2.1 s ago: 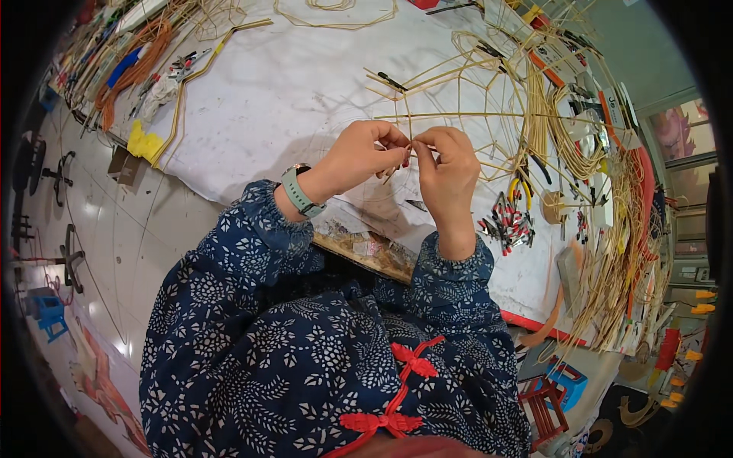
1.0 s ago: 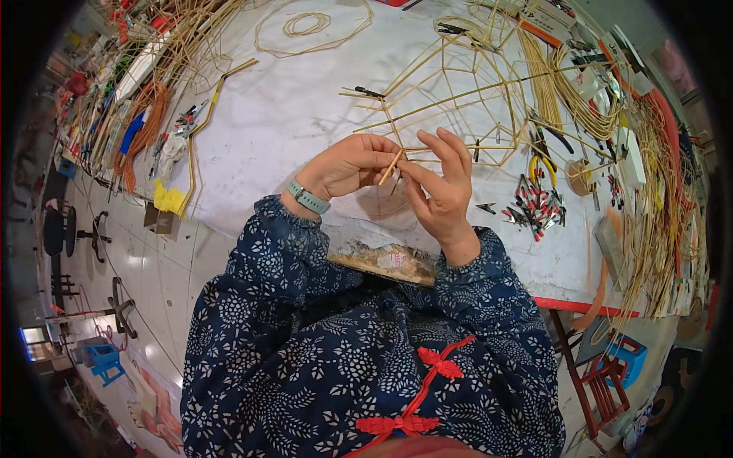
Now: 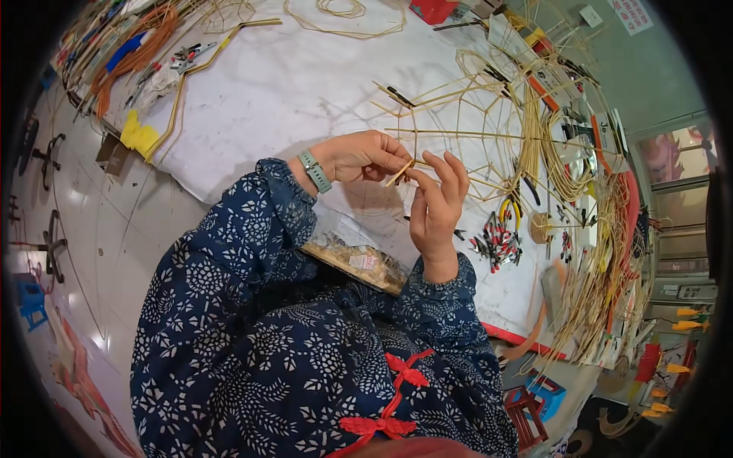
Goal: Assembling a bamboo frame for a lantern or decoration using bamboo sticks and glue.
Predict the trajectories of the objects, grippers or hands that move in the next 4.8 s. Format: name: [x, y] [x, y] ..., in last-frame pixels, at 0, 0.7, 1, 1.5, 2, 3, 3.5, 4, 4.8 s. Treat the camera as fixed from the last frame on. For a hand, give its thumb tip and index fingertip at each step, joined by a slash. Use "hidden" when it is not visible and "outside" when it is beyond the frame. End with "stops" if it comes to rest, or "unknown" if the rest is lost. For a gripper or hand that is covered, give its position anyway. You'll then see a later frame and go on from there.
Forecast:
bamboo lantern frame: [472, 132] [471, 126] [473, 125] [453, 121] [459, 126] [477, 127] stops
white glue bottle: hidden hidden hidden hidden [555, 233] [442, 196] [439, 191] [443, 192] [469, 201]
left hand: [407, 163]/[405, 169] [409, 158]/[407, 160] [413, 156]/[409, 157] [405, 144]/[403, 142] [394, 140]/[396, 142] [411, 148]/[409, 138] stops
right hand: [422, 190]/[410, 170] [434, 165]/[432, 154] [423, 160]/[424, 151] [460, 168]/[454, 163] [548, 226]/[560, 232] [430, 194]/[440, 174] [431, 192]/[441, 165] [435, 191]/[443, 165] unknown

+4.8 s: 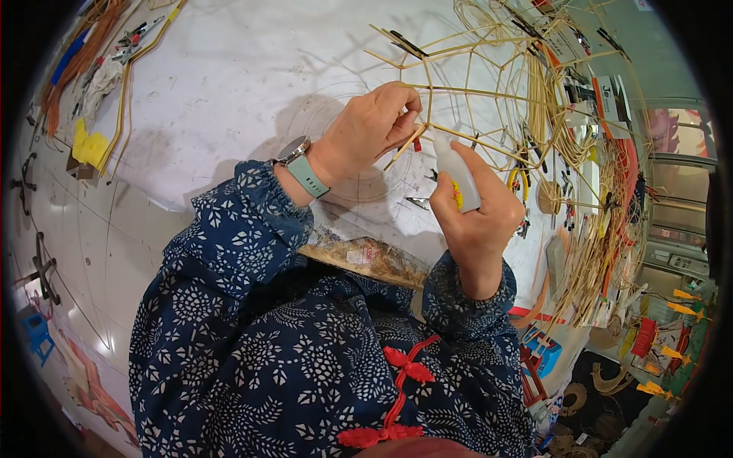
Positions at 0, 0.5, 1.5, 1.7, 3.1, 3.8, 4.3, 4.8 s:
bamboo lantern frame: [490, 92] [482, 91] [468, 83] [505, 97] [443, 68] [430, 49] [448, 70] [471, 75]
white glue bottle: [489, 188] [507, 195] [560, 190] [562, 192] hidden hidden hidden hidden
left hand: [413, 118]/[410, 106] [409, 119]/[407, 106] [330, 75]/[338, 66] [362, 104]/[375, 87] [522, 199]/[540, 169] [540, 199]/[537, 169] [520, 191]/[530, 168] [513, 183]/[531, 167]

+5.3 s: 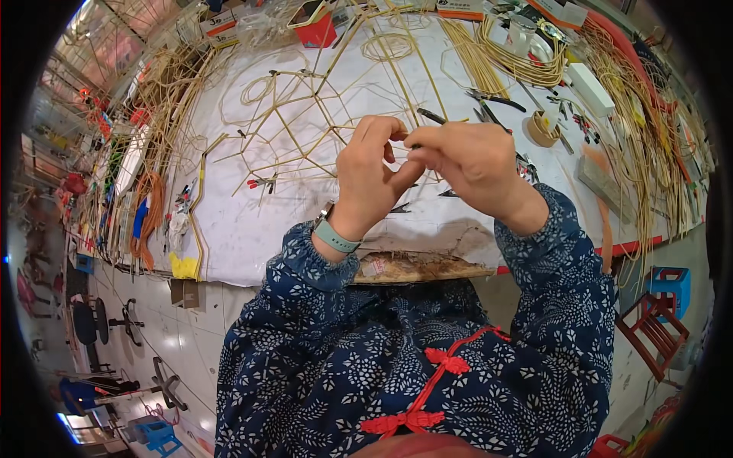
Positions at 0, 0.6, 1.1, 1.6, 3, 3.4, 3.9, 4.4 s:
black metal clip: [432, 116] [432, 116] [433, 107] hidden [462, 135] stops
thin binding thread: hidden hidden hidden hidden hidden hidden [418, 250] [407, 233]
left hand: [418, 153]/[402, 134] [420, 136]/[410, 128] [427, 130]/[422, 133] [429, 126]/[423, 132] [343, 160]/[350, 139] [392, 228]/[401, 207] [398, 245]/[400, 237] [389, 215]/[400, 222]
right hand: [425, 164]/[410, 140] [459, 214]/[451, 201] [434, 114]/[437, 104] [436, 115]/[429, 103] [569, 180]/[570, 182] [539, 207]/[538, 202] [440, 249]/[439, 241] [431, 227]/[427, 240]

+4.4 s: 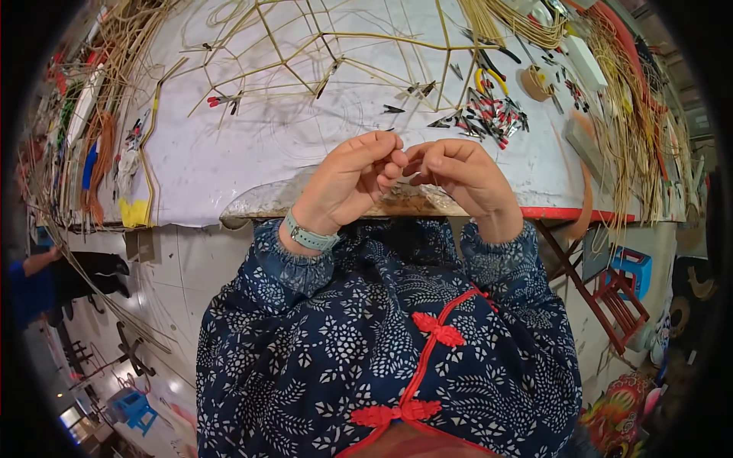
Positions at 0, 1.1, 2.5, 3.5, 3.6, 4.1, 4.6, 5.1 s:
thin binding thread: [403, 158] [321, 204] [393, 203] [441, 59] [445, 61] [464, 82] [472, 77] [459, 91]
left hand: [383, 135]/[395, 145] [308, 216]/[307, 213] [357, 215]/[352, 213] [418, 50]/[414, 43] [421, 50]/[414, 45] [441, 95]/[457, 82] [435, 102]/[459, 81] [429, 109]/[448, 93]
right hand: [432, 154]/[425, 168] [339, 209]/[346, 210] [423, 197]/[430, 201] [458, 78]/[464, 78] [459, 78]/[465, 78] [464, 87]/[471, 83] [479, 79]/[483, 63] [465, 82]/[468, 58]

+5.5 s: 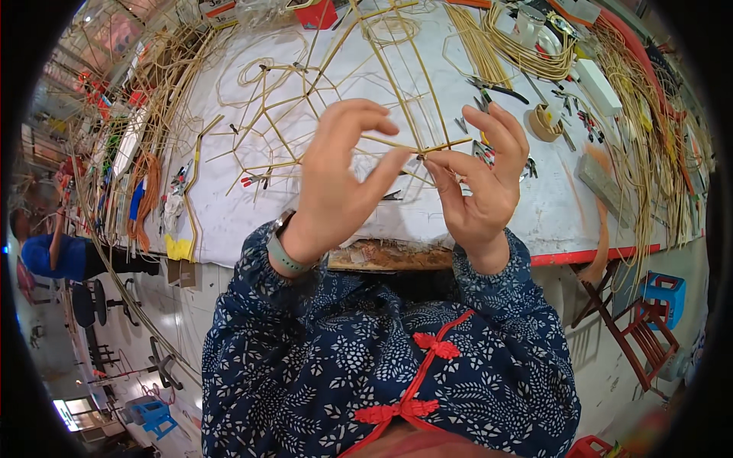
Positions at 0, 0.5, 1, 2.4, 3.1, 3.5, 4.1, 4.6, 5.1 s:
thin binding thread: [421, 158] [440, 155] [445, 129] [447, 108] [441, 122] [428, 146] [433, 128] [433, 138] [444, 108]
left hand: [404, 142]/[403, 138] [429, 157]/[411, 155] [416, 162]/[399, 161] [437, 149]/[428, 146] [442, 136]/[438, 130] [435, 134]/[432, 130] [434, 145]/[426, 139] [434, 148]/[429, 144] [443, 146]/[436, 139]
right hand: [435, 161]/[439, 154] [438, 159]/[442, 161] [471, 130]/[472, 115] [464, 89]/[466, 86] [449, 128]/[447, 117] [432, 170]/[426, 151] [446, 116]/[437, 114] [427, 145]/[423, 149] [465, 82]/[462, 86]

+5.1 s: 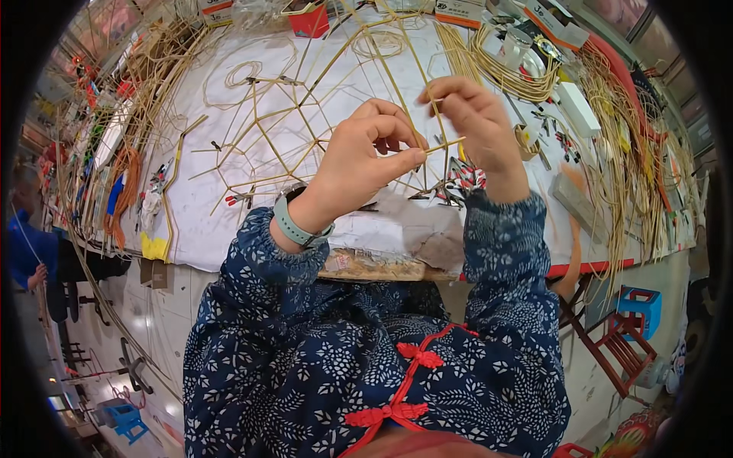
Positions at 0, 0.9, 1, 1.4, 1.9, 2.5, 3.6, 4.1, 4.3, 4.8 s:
bamboo lantern frame: [323, 114] [322, 121] [321, 122] [324, 126] [316, 129] [316, 130] [320, 125] [315, 131] [315, 131] [321, 110]
white glue bottle: hidden hidden hidden [545, 134] [486, 195] [490, 194] [549, 123] hidden hidden hidden
left hand: [421, 160]/[414, 153] [411, 166]/[420, 154] [411, 167]/[421, 155] [411, 173]/[424, 162] [408, 177]/[420, 166] [409, 178]/[418, 168] [404, 180]/[410, 170] [293, 221]/[285, 204] [294, 210]/[278, 190] [327, 174]/[305, 146]
right hand: [446, 99]/[443, 103] [492, 137]/[499, 128] [529, 115]/[545, 108] [534, 125]/[541, 130] [478, 206]/[481, 168] [478, 201]/[474, 162] [538, 125]/[552, 120] [530, 126]/[546, 119] [478, 157]/[474, 143] [412, 183]/[406, 171]

